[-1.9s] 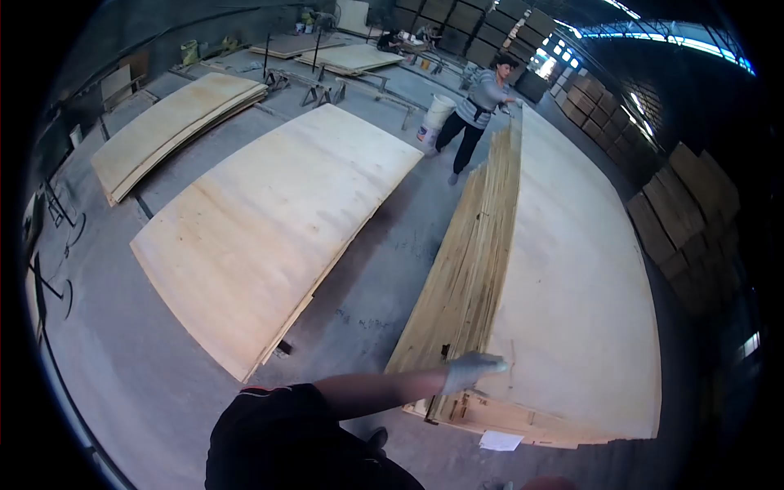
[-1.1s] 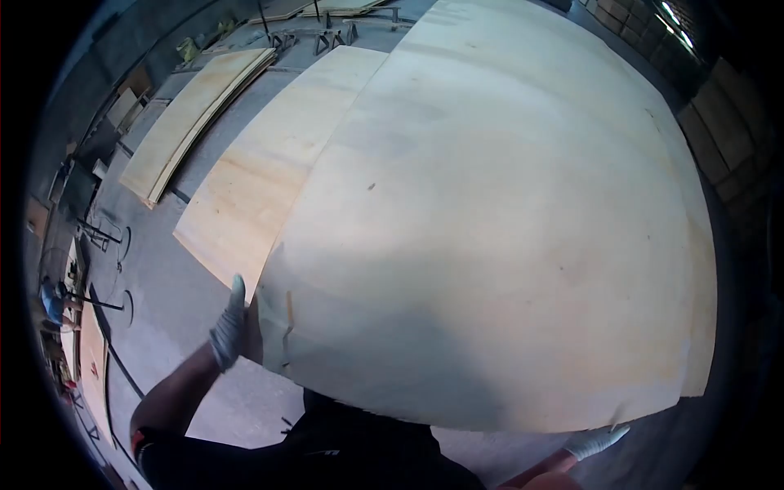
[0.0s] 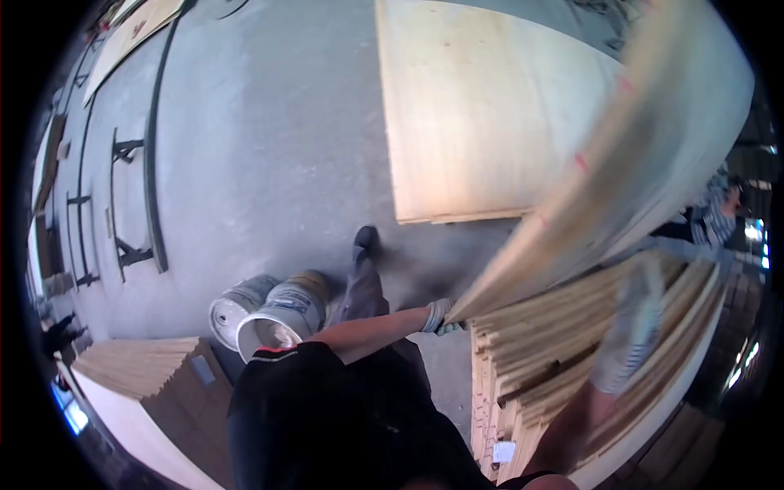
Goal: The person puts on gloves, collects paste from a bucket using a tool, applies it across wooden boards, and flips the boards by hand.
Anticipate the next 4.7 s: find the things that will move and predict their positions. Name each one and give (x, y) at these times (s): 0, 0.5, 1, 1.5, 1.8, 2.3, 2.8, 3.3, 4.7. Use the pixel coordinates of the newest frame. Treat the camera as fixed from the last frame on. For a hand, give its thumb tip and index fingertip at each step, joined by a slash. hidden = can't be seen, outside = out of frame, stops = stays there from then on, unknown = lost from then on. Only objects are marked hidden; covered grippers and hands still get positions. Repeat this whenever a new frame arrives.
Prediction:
large plywood sheet: (637, 165) (494, 132) (465, 143) (474, 154) (482, 159) (465, 110) stops
putty scraper: hidden hidden hidden hidden hidden hidden (287, 381) (286, 360) (297, 236)
left hand: (469, 304)/(466, 322) (385, 250)/(377, 254) (393, 158)/(388, 163) (398, 161)/(394, 167) (412, 188)/(409, 192) (375, 196)/(378, 195) (355, 168)/(345, 160) (307, 322)/(310, 311) (236, 54)/(243, 56)
right hand: (646, 309)/(648, 277) (417, 308)/(413, 311) (425, 211)/(416, 211) (432, 200)/(421, 204) (443, 224)/(432, 228) (423, 337)/(405, 332) (259, 365)/(256, 348) (290, 357)/(284, 351) (288, 244)/(309, 234)

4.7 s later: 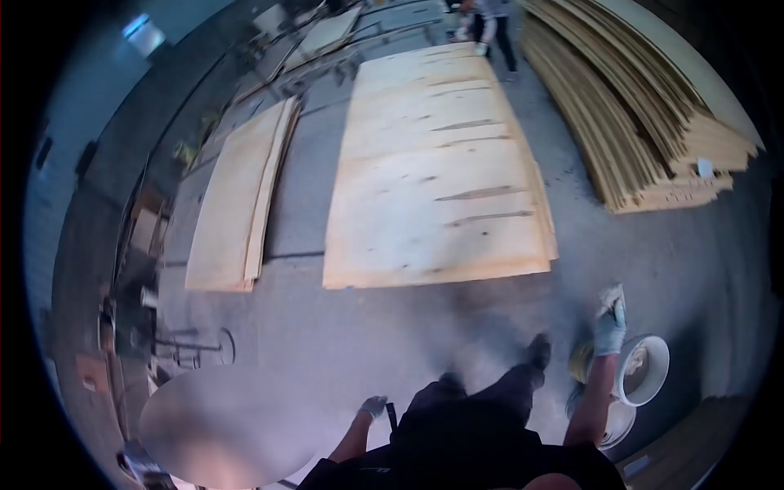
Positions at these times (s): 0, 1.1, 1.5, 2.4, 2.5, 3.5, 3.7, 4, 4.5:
putty scraper: (611, 303) (340, 255) (381, 264) (332, 255) (344, 259) (330, 211) (333, 184) (354, 153) (403, 147)
left hand: (388, 401)/(389, 395) (279, 270)/(277, 265) (366, 225)/(362, 204) (354, 227)/(363, 205) (345, 219)/(354, 199) (343, 211)/(352, 198) (343, 185)/(354, 180) (367, 141)/(369, 126) (366, 141)/(369, 124)
right hand: (620, 303)/(615, 289) (347, 262)/(351, 260) (386, 273)/(391, 273) (332, 273)/(338, 269) (345, 269)/(349, 269) (329, 222)/(335, 222) (331, 193)/(336, 192) (355, 161)/(359, 162) (406, 149)/(409, 149)

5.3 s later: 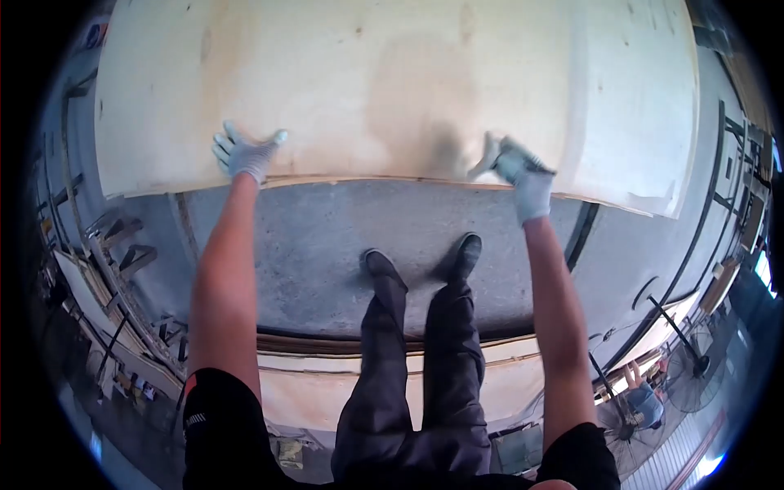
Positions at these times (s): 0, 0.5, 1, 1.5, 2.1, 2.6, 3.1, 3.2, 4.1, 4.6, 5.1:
putty scraper: (494, 156) (348, 164) outside (206, 3) (142, 173) (119, 96) (87, 122) (91, 106) (103, 175) hidden hidden
left hand: (292, 135)/(233, 118) (271, 142)/(217, 122) (171, 116)/(135, 122) (168, 115)/(135, 123) (123, 161)/(107, 151) (111, 157)/(98, 157) (108, 160)/(98, 158) (106, 166)/(99, 158) (84, 252)/(88, 250) unknown
right hand: (509, 156)/(507, 142) (356, 178)/(350, 154) outside (210, 2)/(204, 4) (144, 176)/(144, 163) (117, 95)/(122, 83) (85, 123)/(89, 115) (89, 105)/(93, 98) (103, 186)/(102, 177) unknown

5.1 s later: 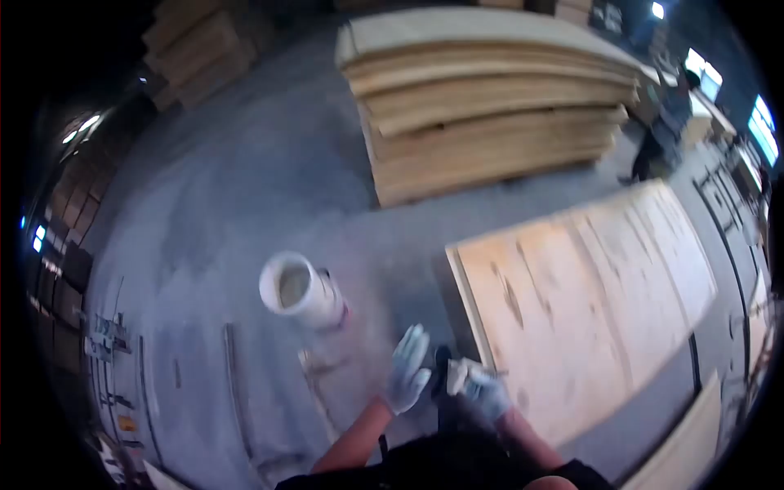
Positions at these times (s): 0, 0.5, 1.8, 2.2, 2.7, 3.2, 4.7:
putty scraper: (462, 377) (375, 148) (322, 34) (334, 28) (351, 24) (356, 28) (373, 27)
left hand: (429, 370)/(423, 339) (322, 233)/(322, 231) (269, 138)/(268, 145) (292, 87)/(291, 92) (333, 45)/(336, 46) (355, 31)/(360, 29) (398, 30)/(400, 31)
right hand: (476, 369)/(460, 368) (381, 141)/(377, 143) (322, 32)/(324, 32) (334, 25)/(338, 25) (350, 23)/(353, 22) (356, 27)/(358, 28) (373, 26)/(374, 27)

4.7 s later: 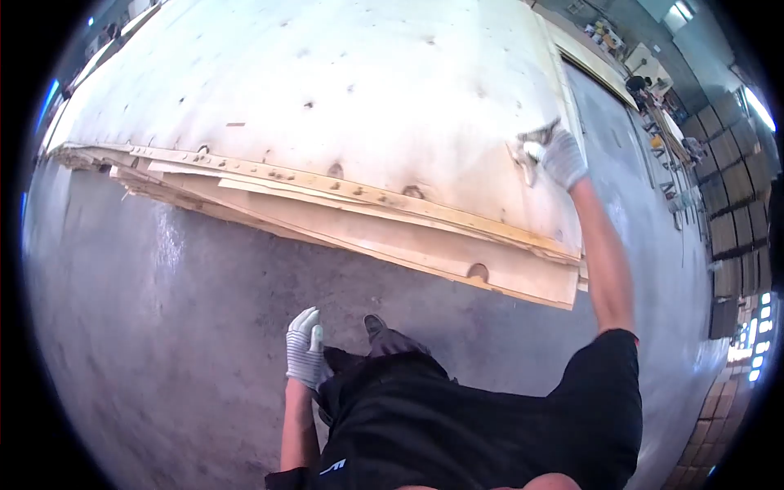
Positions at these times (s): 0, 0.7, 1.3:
putty scraper: (530, 149) (386, 185) (300, 1)
left hand: (317, 328)/(315, 315) (133, 210)/(133, 197) (126, 122)/(130, 113)
right hand: (531, 150)/(527, 145) (388, 175)/(393, 157) outside

